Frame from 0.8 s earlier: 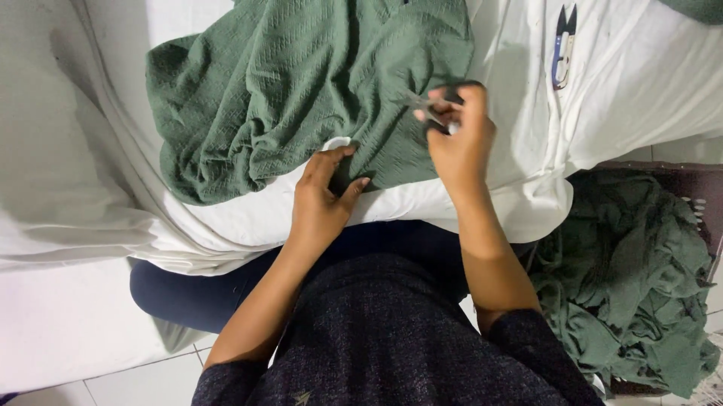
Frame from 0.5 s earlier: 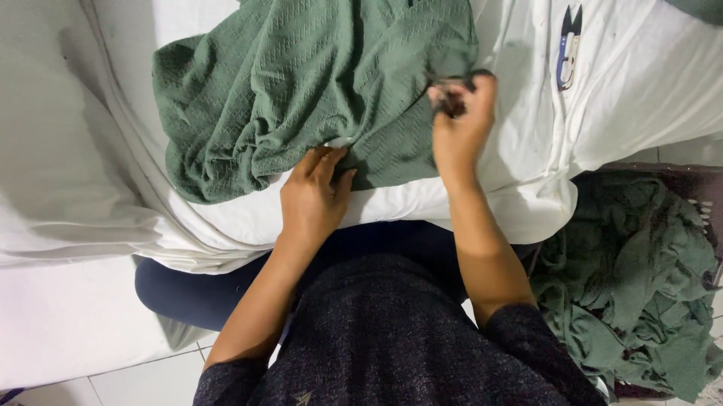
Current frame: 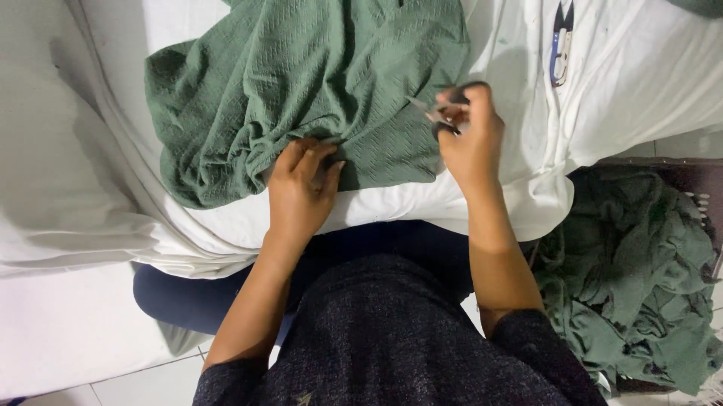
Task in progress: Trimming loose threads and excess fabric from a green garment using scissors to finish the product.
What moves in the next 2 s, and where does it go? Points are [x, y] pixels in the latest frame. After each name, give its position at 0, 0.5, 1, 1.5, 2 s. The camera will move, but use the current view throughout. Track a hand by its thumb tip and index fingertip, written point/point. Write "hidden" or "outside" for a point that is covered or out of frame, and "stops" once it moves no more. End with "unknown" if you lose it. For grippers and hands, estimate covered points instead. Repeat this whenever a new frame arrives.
green crinkled garment: [308, 97] [311, 94] [323, 102] [292, 96] [288, 96]
black-handled scissors: [446, 112] [484, 120] [510, 124] [416, 153] [386, 107]
left hand: [339, 163]/[333, 149] [367, 178]/[365, 173] [388, 209]/[385, 206] [336, 165]/[310, 131] [309, 144]/[252, 118]
right hand: [434, 119]/[453, 103] [454, 117]/[489, 113] [482, 110]/[511, 117] [364, 165]/[396, 134] [359, 122]/[378, 94]

